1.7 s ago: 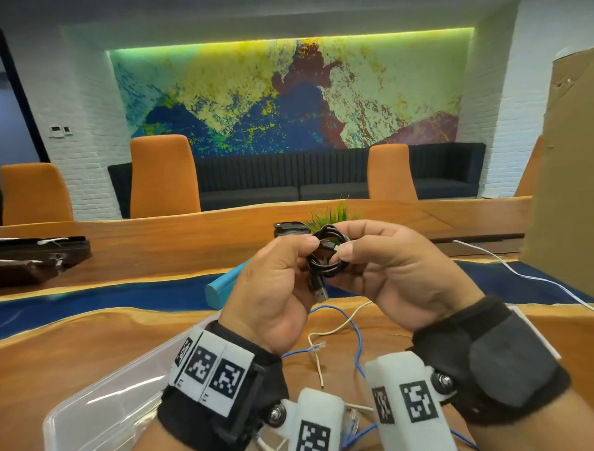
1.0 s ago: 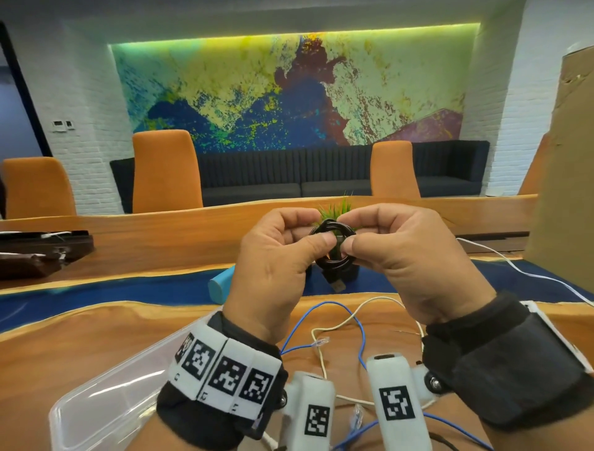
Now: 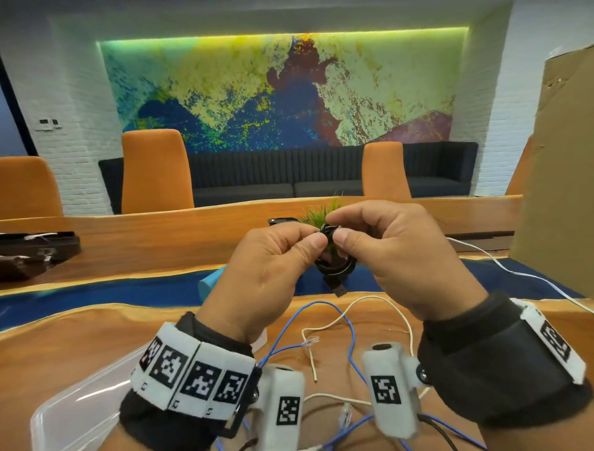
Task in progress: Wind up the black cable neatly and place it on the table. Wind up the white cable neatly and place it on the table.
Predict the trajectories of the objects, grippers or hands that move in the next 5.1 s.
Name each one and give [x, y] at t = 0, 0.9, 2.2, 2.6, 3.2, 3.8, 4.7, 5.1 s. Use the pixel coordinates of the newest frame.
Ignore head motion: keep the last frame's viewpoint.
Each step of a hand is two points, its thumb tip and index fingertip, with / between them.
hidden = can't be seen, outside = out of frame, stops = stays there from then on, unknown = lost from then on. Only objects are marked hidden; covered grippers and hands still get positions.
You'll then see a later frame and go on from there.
black USB cable: [334, 253] [515, 348] hidden [520, 356] stops
white USB cable: [353, 307] [353, 307] [357, 313] [345, 194] [347, 267] [300, 222] [312, 8] hidden
left hand: [318, 235]/[332, 242] [379, 285]/[374, 274] [278, 343]/[271, 355] [227, 272]/[240, 275] [233, 227]/[247, 230] [250, 218]/[257, 223] outside [344, 59]/[357, 103]
right hand: [337, 231]/[327, 218] [530, 341]/[527, 342] [388, 260]/[386, 264] [444, 118]/[440, 126] [397, 224]/[393, 213] [282, 293]/[300, 285] [356, 112]/[343, 133] [344, 78]/[351, 97]

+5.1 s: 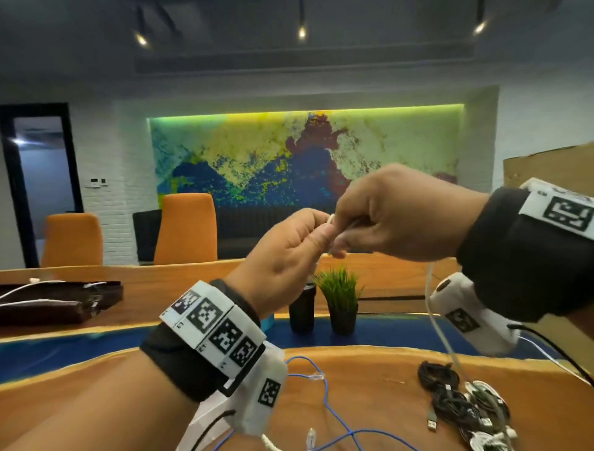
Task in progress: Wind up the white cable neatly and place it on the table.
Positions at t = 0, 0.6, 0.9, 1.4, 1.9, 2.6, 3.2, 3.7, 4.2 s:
white USB cable: [332, 223] [309, 235] [327, 250] [311, 258] [321, 263] [318, 274] [320, 299] [303, 288] [299, 279]
left hand: [331, 224]/[340, 235] [315, 216]/[326, 218] [326, 261]/[332, 267] [304, 230]/[319, 236] [320, 264]/[342, 281] [315, 270]/[331, 288] [303, 280]/[317, 296] [288, 284]/[297, 292] [282, 279]/[293, 287]
right hand: [329, 241]/[334, 241] [317, 298]/[313, 307] [344, 227]/[345, 237] [335, 284]/[329, 292] [342, 228]/[341, 234] [337, 249]/[337, 254] [311, 281]/[307, 283] [327, 282]/[324, 283] [365, 273]/[361, 281]

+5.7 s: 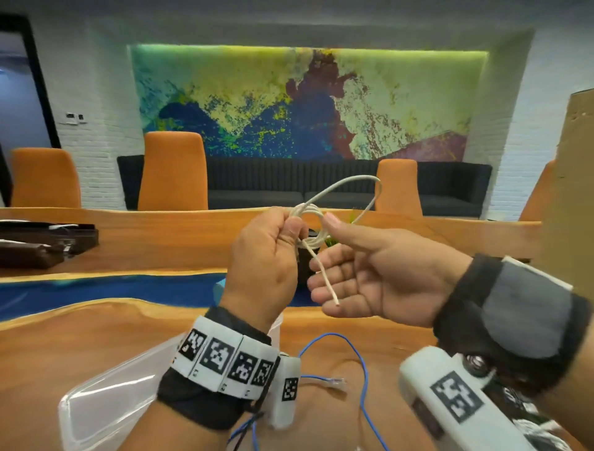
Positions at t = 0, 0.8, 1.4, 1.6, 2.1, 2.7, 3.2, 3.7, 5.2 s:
white USB cable: [314, 223] [316, 230] [339, 238] [345, 240] [351, 238] [290, 217] [351, 259] [327, 256] [330, 275]
left hand: [294, 216]/[305, 231] [294, 224]/[313, 232] [315, 228]/[330, 235] [323, 229]/[337, 237] [328, 223]/[337, 229] [274, 211]/[289, 218] [339, 240]/[349, 257] [309, 236]/[323, 241] [322, 254]/[332, 270]
right hand: [325, 222]/[316, 268] [401, 283]/[404, 303] [380, 215]/[377, 218] [356, 229]/[342, 231] [351, 244]/[345, 250] [358, 343]/[342, 355] [387, 226]/[376, 235] [373, 290]/[364, 293] [362, 262]/[365, 273]

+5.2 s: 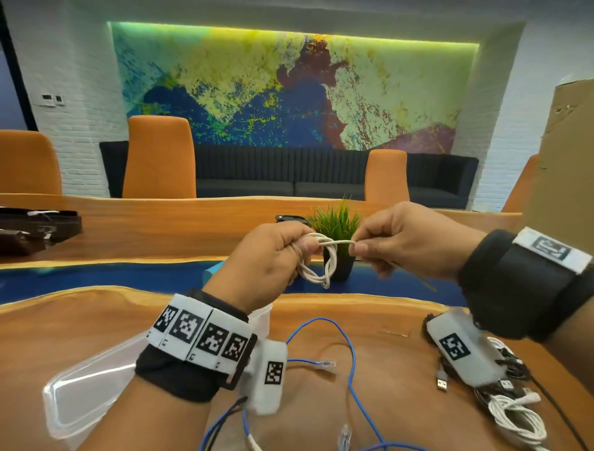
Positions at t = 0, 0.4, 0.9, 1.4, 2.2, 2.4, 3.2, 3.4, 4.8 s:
white USB cable: [320, 259] [357, 265] [359, 256] [352, 242] [305, 229] [314, 232] [338, 211] [338, 213] [458, 351]
left hand: [313, 238]/[323, 254] [335, 246]/[346, 262] [337, 242]/[349, 247] [328, 225]/[341, 233] [284, 214]/[296, 232] [294, 219]/[311, 232] [321, 216]/[333, 221] [319, 218]/[330, 222] [377, 287]/[375, 290]
right hand: [353, 246]/[355, 257] [357, 227]/[353, 236] [359, 233]/[356, 235] [348, 239]/[334, 248] [336, 262]/[327, 274] [329, 284]/[330, 297] [351, 217]/[335, 216] [352, 220]/[330, 215] [451, 331]/[447, 333]

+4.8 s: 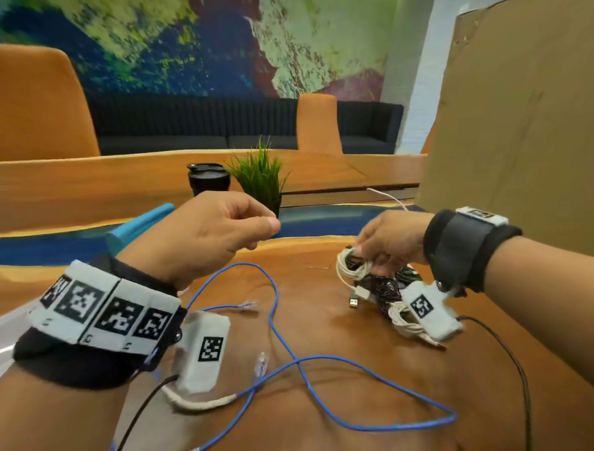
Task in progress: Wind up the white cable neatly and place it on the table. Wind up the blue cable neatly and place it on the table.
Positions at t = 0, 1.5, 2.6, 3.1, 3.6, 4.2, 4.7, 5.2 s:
white USB cable: [353, 267] [453, 383] stops
blue ethernet cable: [297, 361] [221, 241] hidden hidden hidden hidden hidden hidden
left hand: [278, 219]/[278, 223] [175, 56]/[179, 38] unknown
right hand: [358, 255]/[355, 257] [236, 249]/[252, 214] unknown

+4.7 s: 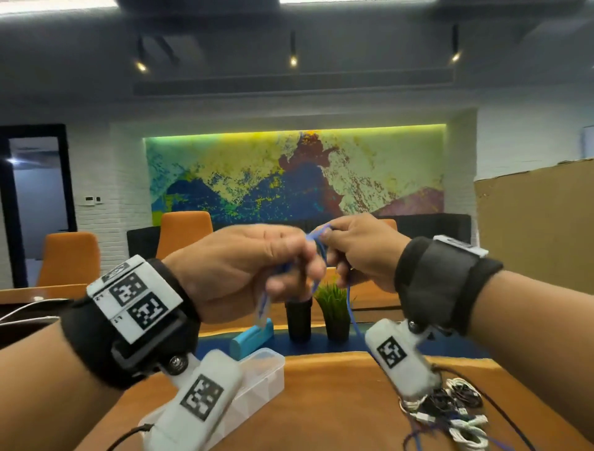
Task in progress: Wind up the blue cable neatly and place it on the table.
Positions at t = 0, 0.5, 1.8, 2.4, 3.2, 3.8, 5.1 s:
blue ethernet cable: [311, 246] [289, 253] [285, 248] [292, 264] [288, 259] [304, 284] [313, 308]
left hand: [307, 241]/[317, 258] [283, 240]/[287, 264] [273, 214]/[287, 229] [286, 241]/[293, 259] [275, 232]/[281, 244] [306, 255]/[309, 282] [300, 299]/[310, 290]
right hand: [319, 230]/[311, 243] [300, 246]/[304, 249] [307, 304]/[309, 314] [318, 239]/[317, 249] [327, 241]/[316, 247] [309, 269]/[314, 263] [320, 291]/[309, 287]

